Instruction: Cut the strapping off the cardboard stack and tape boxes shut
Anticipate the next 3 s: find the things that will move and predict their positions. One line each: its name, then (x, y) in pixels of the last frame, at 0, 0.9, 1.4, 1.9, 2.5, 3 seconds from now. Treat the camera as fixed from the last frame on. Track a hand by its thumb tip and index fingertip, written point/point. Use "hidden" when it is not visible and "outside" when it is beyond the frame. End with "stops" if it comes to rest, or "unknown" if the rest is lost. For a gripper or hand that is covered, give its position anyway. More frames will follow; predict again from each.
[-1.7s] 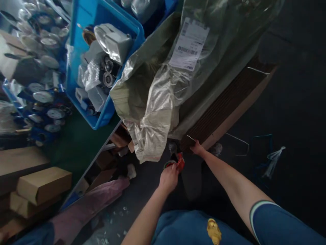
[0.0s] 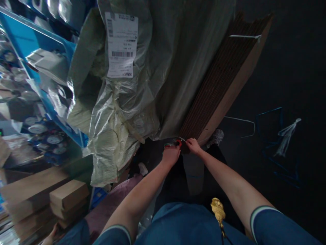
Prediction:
red tape dispenser: (176, 144) (178, 164) (178, 160) (254, 92) (256, 55) outside
white plastic strapping: (184, 140) (251, 156) outside outside outside outside
white plastic strap: (246, 37) (246, 37) (246, 37) (246, 37) (239, 32) (242, 34)
left hand: (180, 153)/(178, 149) (184, 169)/(179, 170) (184, 166)/(178, 163) (266, 93)/(249, 103) (270, 46)/(255, 62) outside
right hand: (185, 142)/(186, 145) (267, 163)/(271, 169) unknown

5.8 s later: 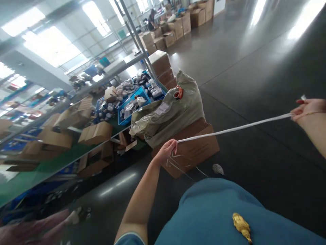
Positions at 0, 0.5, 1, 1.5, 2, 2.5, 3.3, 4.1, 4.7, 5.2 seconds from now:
white plastic strapping: (234, 129) (207, 126) (191, 131) (180, 143) (182, 173) (182, 173) (181, 173) (168, 172) (170, 172) (168, 170)
left hand: (177, 140)/(177, 148) (201, 118)/(198, 125) (175, 110)/(180, 117) (156, 164)/(166, 161) (168, 168)/(172, 174) (180, 176)/(181, 181) (176, 181)/(179, 191) (166, 169)/(165, 165) (166, 170)/(170, 171) (168, 171)/(168, 168)

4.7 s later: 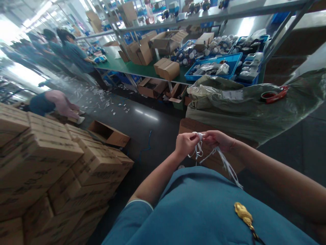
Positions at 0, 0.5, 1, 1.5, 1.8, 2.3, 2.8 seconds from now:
white plastic strapping: (200, 141) (201, 138) (203, 135) (199, 133) (200, 134) (199, 140) (200, 143)
left hand: (202, 136)/(199, 141) (201, 138)/(203, 137) (205, 135)/(203, 134) (200, 136)/(201, 132) (199, 137)/(198, 133) (200, 139)/(195, 130) (194, 137)/(194, 137)
right hand: (204, 137)/(203, 138) (203, 140)/(204, 142) (206, 137)/(206, 136) (202, 134)/(200, 131) (202, 132)/(199, 134) (201, 135)/(198, 137) (201, 137)/(201, 141)

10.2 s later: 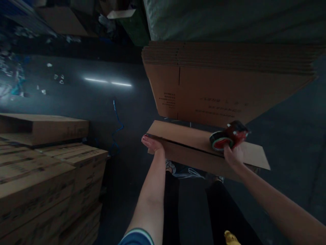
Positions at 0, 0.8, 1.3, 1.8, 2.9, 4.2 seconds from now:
red tape dispenser: (230, 137) (227, 149) (205, 154) (198, 150) (191, 146) (291, 173)
brown cardboard box: (204, 148) (202, 148) (201, 147) (196, 147) (200, 145) (236, 151)
left hand: (145, 138)/(146, 135) (179, 132)/(175, 123) (179, 133)/(174, 124) (190, 134)/(186, 145) (154, 122)/(157, 123) (274, 155)/(272, 142)
right hand: (227, 144)/(229, 143) (219, 150)/(223, 143) (207, 160)/(207, 154) (203, 156)/(200, 148) (196, 151)/(191, 142) (298, 179)/(292, 169)

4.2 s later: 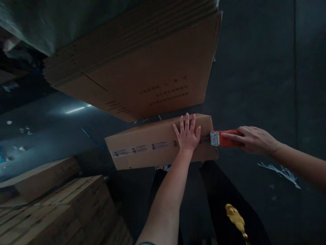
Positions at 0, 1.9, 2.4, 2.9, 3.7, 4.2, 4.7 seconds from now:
red tape dispenser: (225, 138) hidden (203, 218) outside (193, 171) (193, 181) (193, 199)
brown cardboard box: (163, 143) (156, 158) (146, 185) (138, 209) hidden hidden (162, 190)
left hand: (202, 128)/(196, 116) (190, 162)/(189, 150) (184, 209)/(188, 203) outside unknown

